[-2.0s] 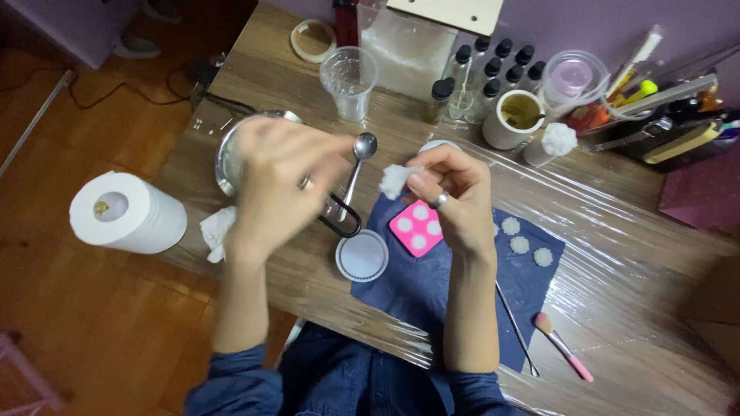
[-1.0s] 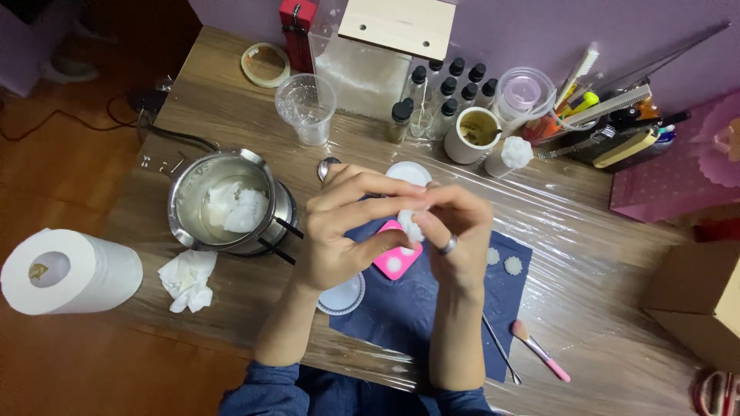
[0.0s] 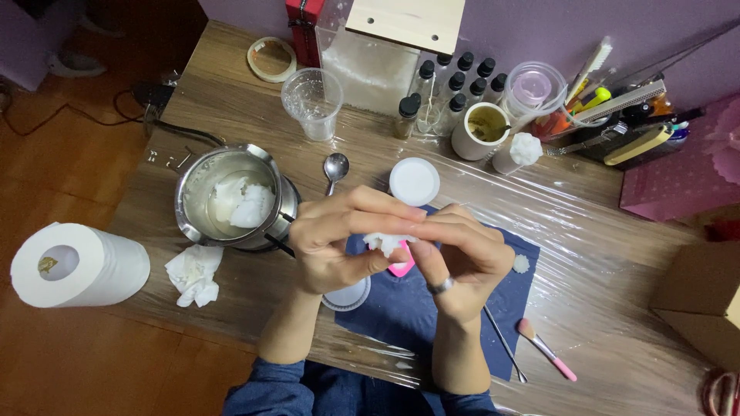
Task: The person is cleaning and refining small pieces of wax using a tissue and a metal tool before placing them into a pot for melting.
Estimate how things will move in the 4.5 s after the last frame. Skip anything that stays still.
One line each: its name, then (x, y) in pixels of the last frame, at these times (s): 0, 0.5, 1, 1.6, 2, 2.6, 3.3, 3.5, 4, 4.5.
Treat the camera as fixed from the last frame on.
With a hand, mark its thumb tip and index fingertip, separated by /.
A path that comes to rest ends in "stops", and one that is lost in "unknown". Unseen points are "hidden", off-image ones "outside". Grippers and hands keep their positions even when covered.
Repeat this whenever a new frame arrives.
white wax piece: (388, 243) (388, 246) (432, 248) (483, 223) (485, 235) (493, 240) (484, 244) (480, 245) (475, 245) (465, 240)
left hand: (413, 256)/(416, 229) (409, 276)/(417, 217) (377, 321)/(394, 210) (210, 173)/(213, 177) (225, 175)/(209, 191) (219, 186)/(220, 187) (243, 188)/(227, 196) (217, 184)/(218, 195) (240, 178)/(212, 217) (208, 191)/(237, 186)
right hand: (406, 239)/(408, 230) (387, 270)/(399, 228) (439, 257)/(426, 231) (483, 232)/(476, 214) (483, 241)/(479, 222) (492, 246)/(483, 226) (487, 250)/(479, 229) (482, 247)/(476, 227) (477, 248)/(475, 227) (465, 245)/(469, 222)

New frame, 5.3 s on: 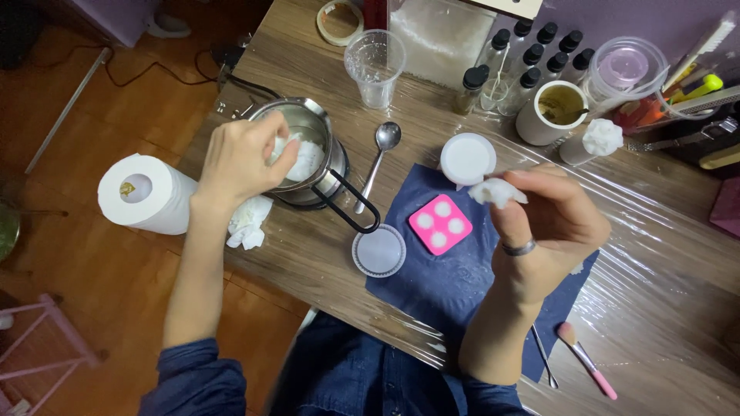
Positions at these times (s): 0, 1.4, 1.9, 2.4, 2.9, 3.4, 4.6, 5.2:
white wax piece: (496, 192) (426, 211) (438, 213) (455, 210) (410, 214) (405, 215) (444, 232) (435, 209)
left hand: (295, 142)/(283, 143) (416, 232)/(408, 189) (411, 280)/(411, 183) (451, 318)/(429, 246) (413, 296)/(413, 268) (381, 256)/(357, 221) (444, 227)/(456, 210) (448, 234)/(450, 184)
right hand: (500, 196)/(514, 175) (456, 194)/(406, 193) (512, 198)/(463, 192) (481, 199)/(424, 200) (433, 201)/(394, 211) (433, 206)/(408, 195) (464, 212)/(430, 216) (434, 215)/(448, 198)

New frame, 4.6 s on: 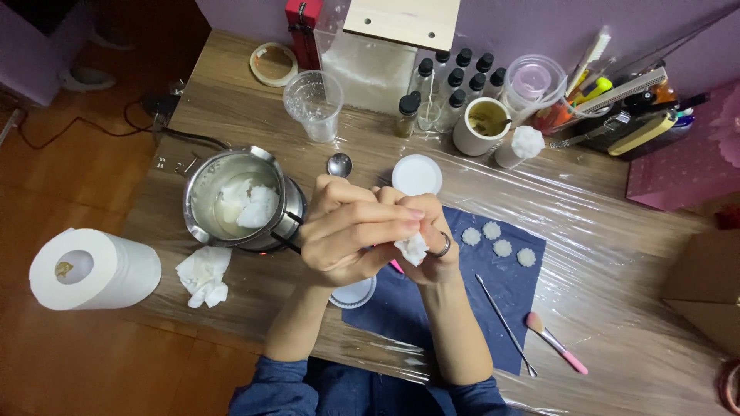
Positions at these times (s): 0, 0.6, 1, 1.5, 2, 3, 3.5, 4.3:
white wax piece: (412, 246) (400, 227) (387, 223) (374, 191) (412, 209) (425, 207) (427, 200) (407, 198)
left hand: (410, 243)/(418, 226) (416, 249)/(409, 203) (405, 237)/(406, 202) (393, 202)/(392, 176) (394, 221)/(406, 218) (408, 223)/(410, 198) (419, 195)/(402, 213) (393, 190)/(399, 209)
right hand: (425, 225)/(396, 233) (399, 233)/(409, 214) (390, 229)/(400, 215) (413, 209)/(426, 178) (425, 228)/(415, 192) (427, 221)/(429, 188) (423, 208)/(420, 183) (404, 237)/(406, 178)

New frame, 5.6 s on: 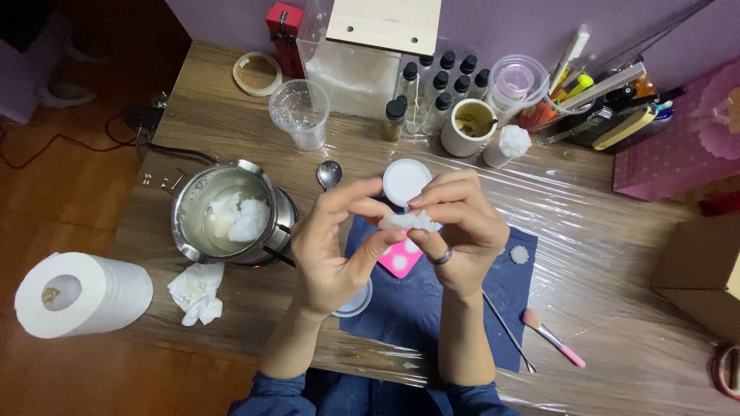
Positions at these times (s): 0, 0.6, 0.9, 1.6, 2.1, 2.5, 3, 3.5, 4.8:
white wax piece: (409, 222) (443, 210) hidden hidden hidden hidden hidden hidden (403, 237)
white wax fragment: hidden (338, 206) (255, 195) (278, 195) (300, 219) (286, 219) (267, 215) (179, 202) hidden
left hand: (401, 223)/(381, 185) (331, 211)/(318, 197) (242, 203)/(245, 149) (264, 199)/(260, 182) (269, 216)/(281, 210) (270, 212)/(277, 202) (252, 208)/(260, 200) (156, 200)/(169, 188) (393, 251)/(390, 234)
right hand: (406, 231)/(410, 217) (419, 217)/(428, 204) (267, 216)/(285, 205) (278, 236)/(285, 173) (284, 233)/(292, 207) (280, 225)/(288, 213) (261, 221)/(277, 211) (211, 204)/(222, 203) (391, 260)/(418, 209)

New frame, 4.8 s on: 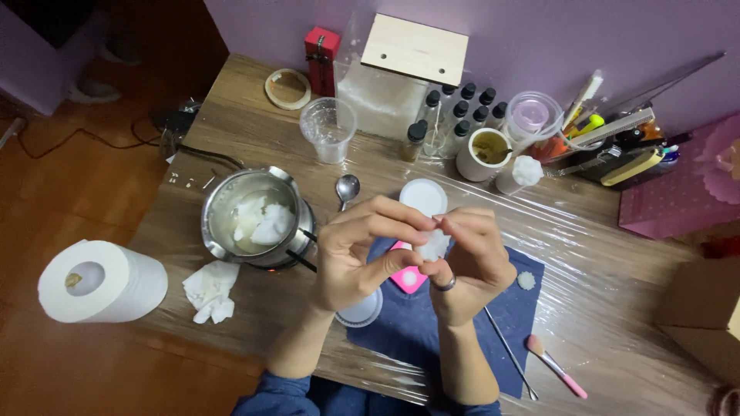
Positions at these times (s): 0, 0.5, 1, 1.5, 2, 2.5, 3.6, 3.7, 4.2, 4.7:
white wax piece: (432, 245) (439, 252) (439, 249) (395, 227) (430, 243) (466, 245) (445, 247) (448, 251) (454, 244) (441, 243)
left hand: (427, 256)/(425, 240) (438, 257)/(437, 247) (437, 251)/(435, 239) (395, 234)/(402, 204) (431, 251)/(426, 222) (451, 263)/(452, 223) (449, 247)/(449, 234) (447, 251)/(447, 236) (443, 247)/(447, 236) (443, 245)/(444, 235)
right hand: (417, 267)/(444, 221) (429, 267)/(441, 245) (433, 258)/(442, 237) (401, 239)/(407, 241) (433, 283)/(449, 217) (459, 258)/(464, 236) (441, 253)/(447, 244) (446, 258)/(452, 247) (451, 255)/(459, 236) (443, 235)/(447, 239)

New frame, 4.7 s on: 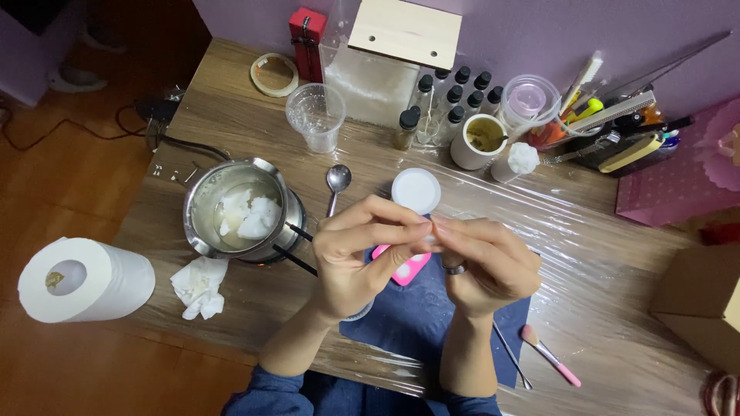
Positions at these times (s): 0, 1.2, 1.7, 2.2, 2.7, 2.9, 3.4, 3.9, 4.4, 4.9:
white wax piece: (429, 239) (439, 243) (433, 237) (433, 234) (436, 227) (433, 223) (441, 227) (437, 228) (443, 219) (436, 215)
left hand: (431, 242)/(431, 232) (430, 248)/(445, 234) (432, 244)/(435, 228) (436, 247)/(434, 221) (433, 225)/(439, 215) (430, 225)/(443, 198) (448, 244)/(447, 217) (441, 225)/(445, 218) (433, 220)/(442, 210) (427, 215)/(438, 204)
right hand: (432, 230)/(437, 235) (432, 254)/(443, 230) (430, 244)/(437, 227) (435, 254)/(443, 221) (432, 230)/(441, 224) (438, 226)/(447, 221) (453, 220)/(452, 225) (442, 226)/(445, 231) (446, 218)/(449, 223) (433, 229)/(443, 216)

